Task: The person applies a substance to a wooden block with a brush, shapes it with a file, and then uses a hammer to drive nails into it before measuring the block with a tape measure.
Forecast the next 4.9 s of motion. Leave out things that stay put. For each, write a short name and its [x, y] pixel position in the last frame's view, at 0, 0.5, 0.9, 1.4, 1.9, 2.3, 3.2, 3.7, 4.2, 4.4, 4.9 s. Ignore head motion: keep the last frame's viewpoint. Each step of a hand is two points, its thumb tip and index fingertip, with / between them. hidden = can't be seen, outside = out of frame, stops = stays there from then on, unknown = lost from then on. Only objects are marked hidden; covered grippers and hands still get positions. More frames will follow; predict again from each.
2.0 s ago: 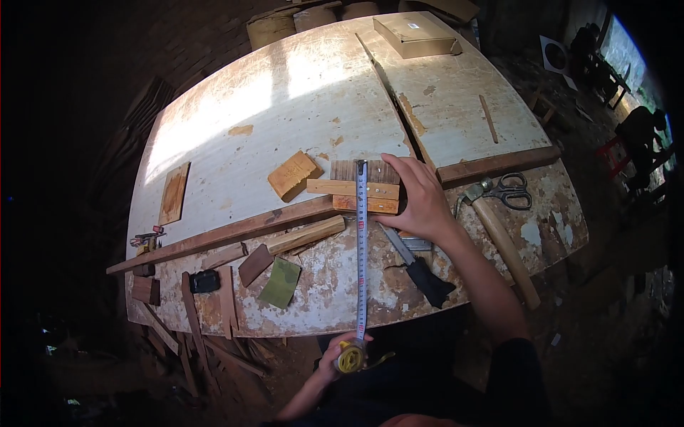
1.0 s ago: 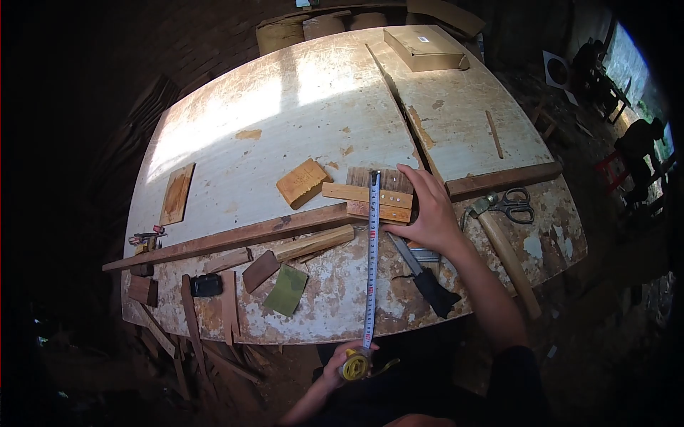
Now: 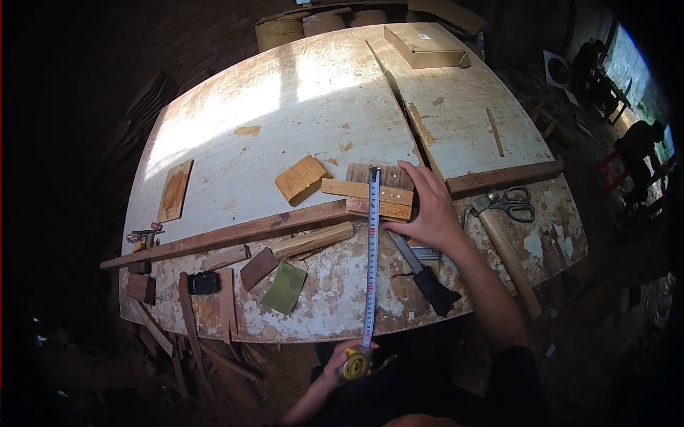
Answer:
yellow tape measure: [355, 365] [355, 366] [357, 365] [358, 365] [359, 367] [361, 369] [355, 370] [352, 370] [347, 371] [345, 371] [339, 368]
left hand: [341, 356]/[374, 344] [342, 356]/[374, 342] [344, 356]/[376, 343] [345, 355]/[376, 342] [346, 358]/[378, 345] [348, 360]/[382, 348] [343, 361]/[376, 350] [339, 361]/[374, 350] [334, 362]/[371, 352] [331, 361]/[369, 353] [318, 353]/[365, 352]

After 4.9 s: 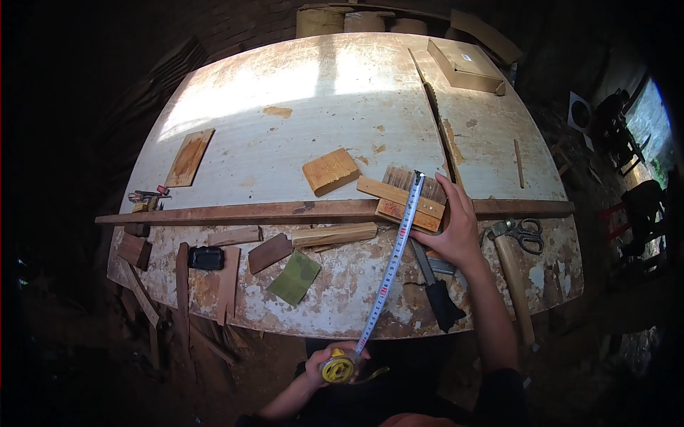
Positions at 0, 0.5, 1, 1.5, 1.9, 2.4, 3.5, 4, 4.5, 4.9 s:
yellow tape measure: [338, 367] [338, 368] [339, 367] [337, 366] [337, 368] [340, 369] [366, 369] [363, 368] stops
metal file with black handle: [432, 283] [432, 283] [432, 284] [432, 283] [432, 283] [428, 285] [420, 288] [423, 288] [383, 286] [356, 272]
left hand: [320, 350]/[365, 354] [322, 350]/[364, 355] [325, 348]/[364, 350] [323, 347]/[364, 352] [320, 352]/[362, 355] [321, 356]/[363, 352] [351, 358]/[386, 345] [348, 355]/[384, 345] stops

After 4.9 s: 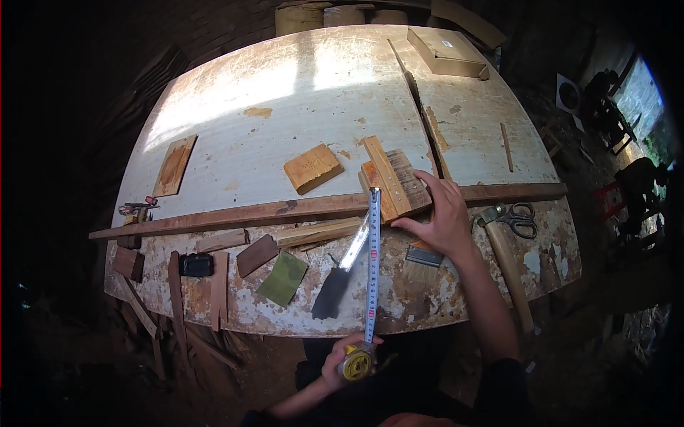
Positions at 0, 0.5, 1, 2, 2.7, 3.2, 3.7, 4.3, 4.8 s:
yellow tape measure: [356, 363] [361, 356] [374, 267] [390, 230] [403, 271] [406, 325] [399, 326] stops
metal file with black handle: [342, 269] [337, 264] [327, 276] [324, 277] [334, 262] stops
left hand: [338, 351]/[378, 339] [343, 343]/[380, 327] [348, 232]/[392, 232] [366, 191]/[411, 206] [380, 240]/[414, 243] [387, 300]/[416, 291] [374, 298]/[417, 291] stops
right hand: [392, 227]/[418, 174] [391, 223]/[415, 173] [396, 224]/[416, 189] [403, 220]/[419, 193] stops

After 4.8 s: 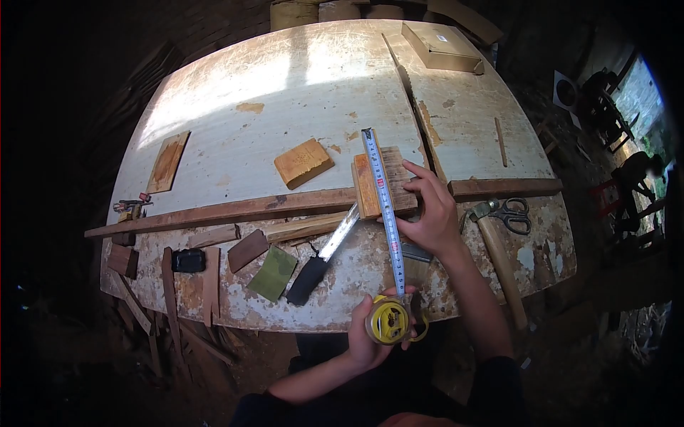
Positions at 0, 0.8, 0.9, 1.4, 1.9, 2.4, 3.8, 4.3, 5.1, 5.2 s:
yellow tape measure: [387, 321] [391, 316] [391, 314] [398, 320] [401, 318] [390, 318] [336, 315] [304, 308] [272, 300] [271, 299]
left hand: [361, 292]/[408, 288] [363, 287]/[410, 281] [362, 287]/[410, 279] [370, 294]/[410, 281] [372, 293]/[409, 279] [362, 289]/[407, 280] [329, 288]/[359, 289] [302, 276]/[332, 287] [268, 264]/[301, 281] [267, 263]/[300, 281]

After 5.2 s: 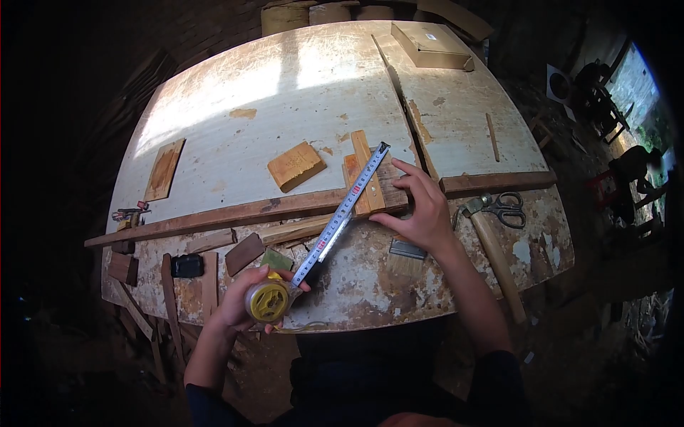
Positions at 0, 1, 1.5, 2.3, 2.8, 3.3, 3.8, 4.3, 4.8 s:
yellow tape measure: [267, 300] [279, 311] [280, 305] [282, 310] [282, 310] [282, 309] [284, 311] [284, 311] [310, 330]
left hand: [262, 264]/[295, 282] [272, 272]/[311, 294] [273, 266]/[315, 291] [274, 270]/[316, 296] [274, 270]/[316, 296] [273, 270]/[315, 294] [275, 270]/[318, 297] [274, 270]/[318, 297] [296, 303]/[336, 300]

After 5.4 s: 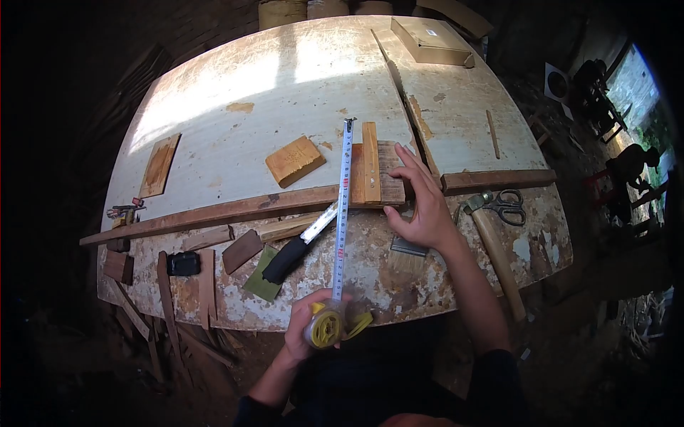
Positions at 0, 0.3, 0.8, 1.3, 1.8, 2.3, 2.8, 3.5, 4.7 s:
yellow tape measure: [324, 328] [330, 332] [342, 332] [359, 338] [374, 338] [376, 336] [378, 337] [382, 358] [385, 371]
metal file with black handle: [301, 240] [293, 228] [296, 234] [291, 227] stops
left hand: [303, 305]/[346, 296] [307, 310]/[350, 301] [320, 310]/[361, 302] [337, 312]/[380, 305] [356, 315]/[390, 302] [357, 312]/[392, 302] [359, 312]/[392, 302] [367, 337]/[397, 323] [370, 361]/[406, 340]
right hand: [389, 207]/[393, 174] [379, 212]/[393, 168] [376, 219]/[393, 165] [376, 226]/[391, 169] [383, 211]/[389, 167] [384, 211]/[387, 166] [385, 211]/[377, 173] stops

